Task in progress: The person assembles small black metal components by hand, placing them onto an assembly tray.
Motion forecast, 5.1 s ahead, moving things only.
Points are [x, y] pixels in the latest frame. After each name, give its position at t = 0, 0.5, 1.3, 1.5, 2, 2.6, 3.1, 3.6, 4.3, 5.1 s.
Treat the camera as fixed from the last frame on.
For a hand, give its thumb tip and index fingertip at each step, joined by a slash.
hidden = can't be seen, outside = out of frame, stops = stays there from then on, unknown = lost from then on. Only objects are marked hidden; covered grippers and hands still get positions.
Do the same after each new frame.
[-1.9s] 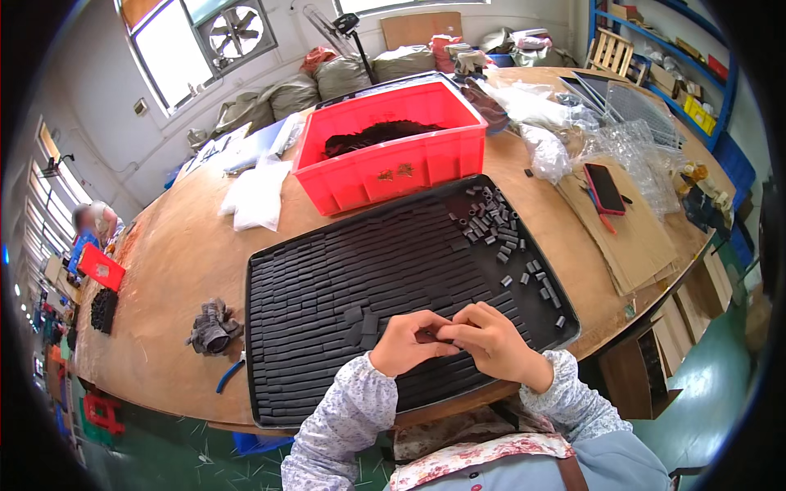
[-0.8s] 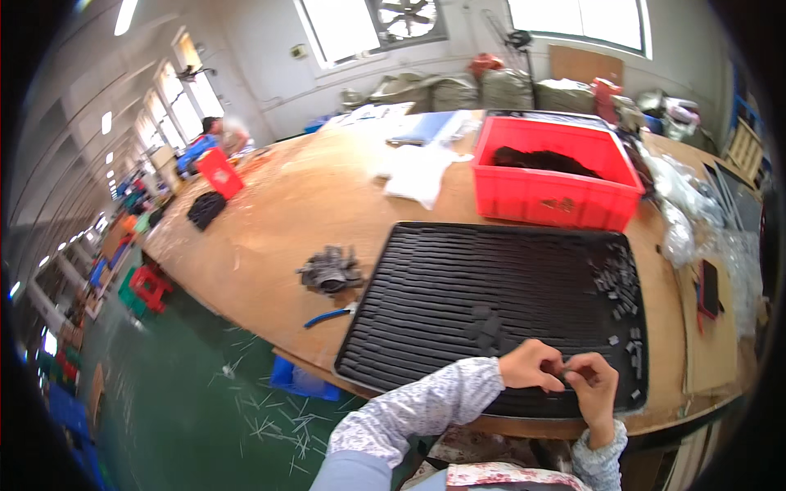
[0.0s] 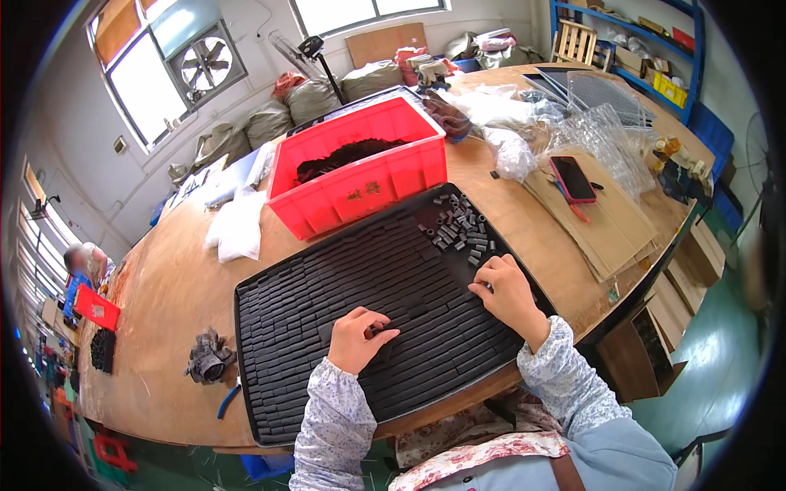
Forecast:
small black sleeve: hidden [321, 326] [370, 324] [417, 339] [428, 354] [445, 311] [470, 273] hidden hidden hidden
small gray tube: hidden hidden [460, 315] [434, 328] [431, 346] hidden hidden hidden hidden hidden
small black sleeve: hidden hidden hidden hidden hidden hidden [363, 355] [418, 315] [432, 301] [434, 307]
small gray tube: hidden hidden hidden hidden hidden hidden hidden hidden [440, 291] [428, 303]
left hand: [394, 333]/[386, 323] [333, 325]/[324, 315] [369, 326]/[364, 330] [422, 347]/[414, 345] [434, 364]/[424, 358] [409, 349]/[410, 339] [368, 358]/[364, 346] [432, 324]/[426, 307] [431, 316]/[423, 311] [440, 319]/[432, 314]
right hand: [477, 285]/[479, 282] [499, 286]/[483, 272] [461, 315]/[464, 306] [438, 329]/[441, 319] [435, 345]/[435, 341] [447, 316]/[449, 308] [467, 277]/[464, 268] [461, 257]/[454, 246] [445, 297]/[444, 286] [425, 303]/[432, 292]

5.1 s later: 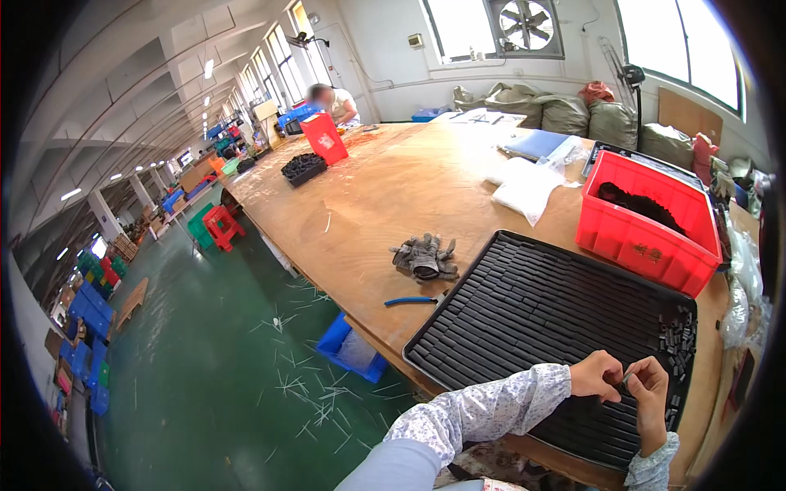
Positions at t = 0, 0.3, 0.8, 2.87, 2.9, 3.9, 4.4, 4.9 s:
small black sleeve: [620, 384] [630, 383] [667, 368] hidden hidden hidden hidden hidden
small black sleeve: hidden hidden [578, 396] [591, 389] [590, 390] [598, 385] [653, 370] hidden
small black sleeve: hidden hidden hidden hidden hidden hidden [583, 403] [592, 390]
left hand: [615, 397]/[614, 388] [622, 388]/[621, 384] [576, 413]/[592, 392] [583, 400]/[588, 389] [581, 401]/[586, 390] [590, 392]/[594, 386] [581, 418]/[592, 402] [591, 403]/[590, 391]
right hand: [629, 377]/[637, 374] [628, 388]/[636, 382] [666, 373]/[668, 371] [614, 380]/[617, 375] [614, 380]/[617, 376] [606, 387]/[610, 382] [653, 370]/[655, 369] [664, 371]/[664, 369]

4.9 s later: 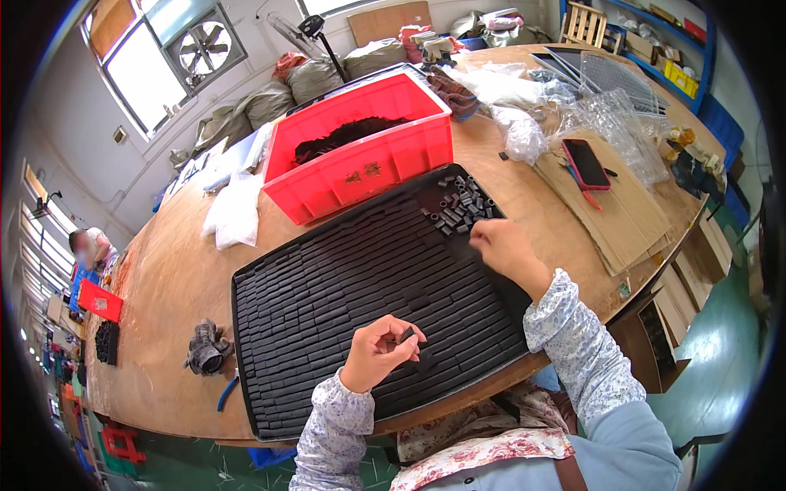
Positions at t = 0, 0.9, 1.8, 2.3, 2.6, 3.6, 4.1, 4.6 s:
small black sleeve: hidden hidden [397, 326] [406, 328] [403, 332] [448, 230] hidden hidden
small gray tube: hidden hidden [449, 229] [409, 302] [405, 321] hidden hidden hidden
small black sleeve: hidden hidden hidden hidden hidden [394, 350] [377, 338] [391, 333]
small gray tube: hidden hidden hidden hidden hidden hidden [442, 229] [399, 306]
left hand: [418, 344]/[406, 337] [416, 338]/[415, 325] [401, 332]/[389, 327] [410, 332]/[397, 331] [406, 342]/[403, 334] [411, 359]/[399, 341] [383, 343]/[370, 341] [396, 338]/[388, 332]
right hand: [478, 241]/[477, 238] [423, 316]/[421, 310] [459, 232]/[451, 221] [416, 305]/[415, 297] [410, 318]/[408, 314] [451, 233]/[447, 227] [446, 236]/[452, 226] [407, 307]/[410, 298]

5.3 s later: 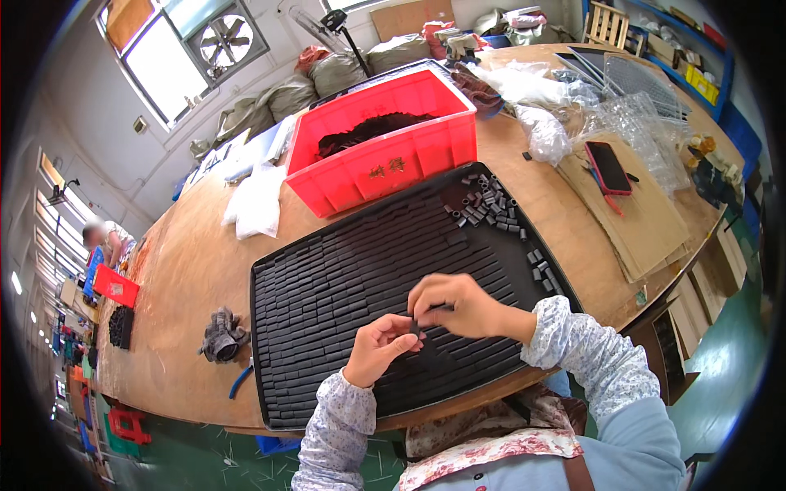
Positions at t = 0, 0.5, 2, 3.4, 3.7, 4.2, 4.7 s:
small black sleeve: [416, 329] [477, 229] hidden hidden hidden hidden hidden
small black sleeve: hidden [418, 340] [401, 334] hidden hidden hidden hidden
small gray tube: hidden hidden hidden [469, 214] [455, 223] [416, 334] [411, 325]
left hand: [416, 338]/[417, 326] [428, 351]/[422, 334] [409, 342]/[400, 339] [415, 343]/[409, 337] [413, 347]/[409, 334] [405, 341]/[407, 324] [411, 340]/[414, 327]
right hand: [424, 322]/[424, 317] [476, 230]/[477, 229] [411, 318]/[407, 313] [475, 221]/[469, 216] [459, 226]/[461, 221] [426, 339]/[409, 334] [416, 324]/[412, 318]

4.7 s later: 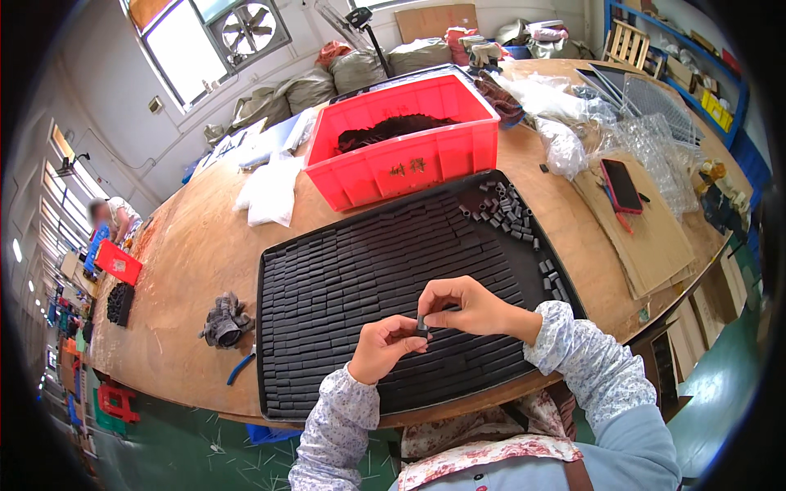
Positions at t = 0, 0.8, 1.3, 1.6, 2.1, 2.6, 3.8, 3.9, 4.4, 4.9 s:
red plastic bin: [402, 142] [402, 142] [402, 142] [402, 142] [402, 142] [402, 142] [402, 142] [402, 142] [397, 137] [396, 121]
small black sleeve: [422, 334] [485, 226] hidden hidden hidden hidden hidden hidden hidden hidden
small black sleeve: hidden [439, 359] [452, 366] [459, 340] [432, 298] [435, 307] hidden hidden hidden hidden
small gray tube: hidden hidden hidden [488, 215] [442, 285] [437, 301] hidden hidden hidden hidden
left hand: [420, 340]/[424, 327] [452, 374]/[451, 348] [465, 378]/[464, 355] [467, 347]/[458, 338] [435, 301]/[430, 295] [435, 310]/[437, 304] [444, 316]/[449, 308] [447, 316]/[451, 307] [447, 318]/[452, 312] [447, 300]/[447, 282]
right hand: [428, 323]/[425, 317] [485, 227]/[486, 227] [496, 224]/[489, 219] [497, 230]/[488, 218] [445, 279]/[447, 276] [442, 305]/[441, 300] [549, 288]/[552, 282] [523, 223]/[524, 202] [469, 153]/[461, 136] [478, 172]/[475, 166]

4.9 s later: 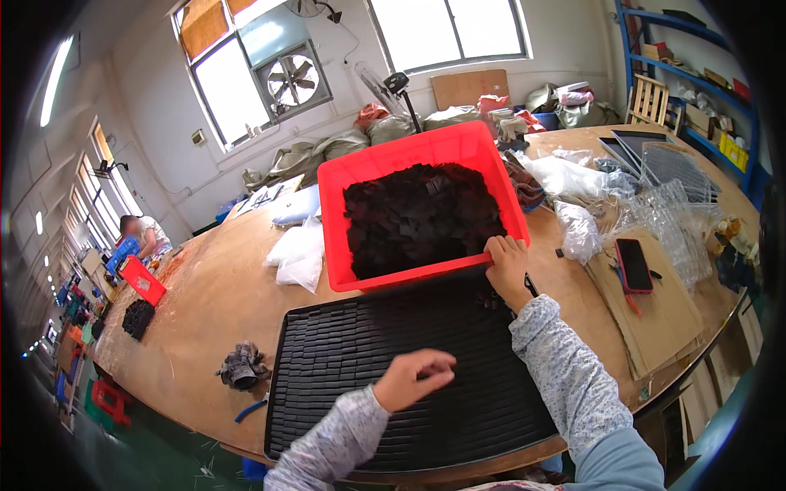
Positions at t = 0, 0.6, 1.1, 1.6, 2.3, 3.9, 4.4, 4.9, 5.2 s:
red plastic bin: [420, 209] [422, 205] [426, 205] [424, 210] [416, 232] stops
handful of flat black sleeves: hidden hidden [399, 183] [394, 282] [427, 393] [435, 400] stops
small gray tube: hidden hidden hidden hidden hidden hidden [498, 306] [489, 308] [439, 369]
left hand: [450, 378]/[453, 362] [412, 231]/[413, 178] [400, 211]/[412, 187] [367, 298]/[395, 276] [397, 405]/[423, 387] [428, 378]/[427, 370] [440, 375]/[428, 375] [431, 386]/[428, 375] [436, 387]/[434, 378]
right hand: [494, 258]/[491, 253] [492, 268]/[490, 264] [493, 272]/[491, 265] [494, 260]/[488, 250] [493, 298]/[482, 280] [527, 310]/[525, 300] [498, 308]/[504, 300] [489, 314]/[493, 304] [444, 367]/[444, 355]

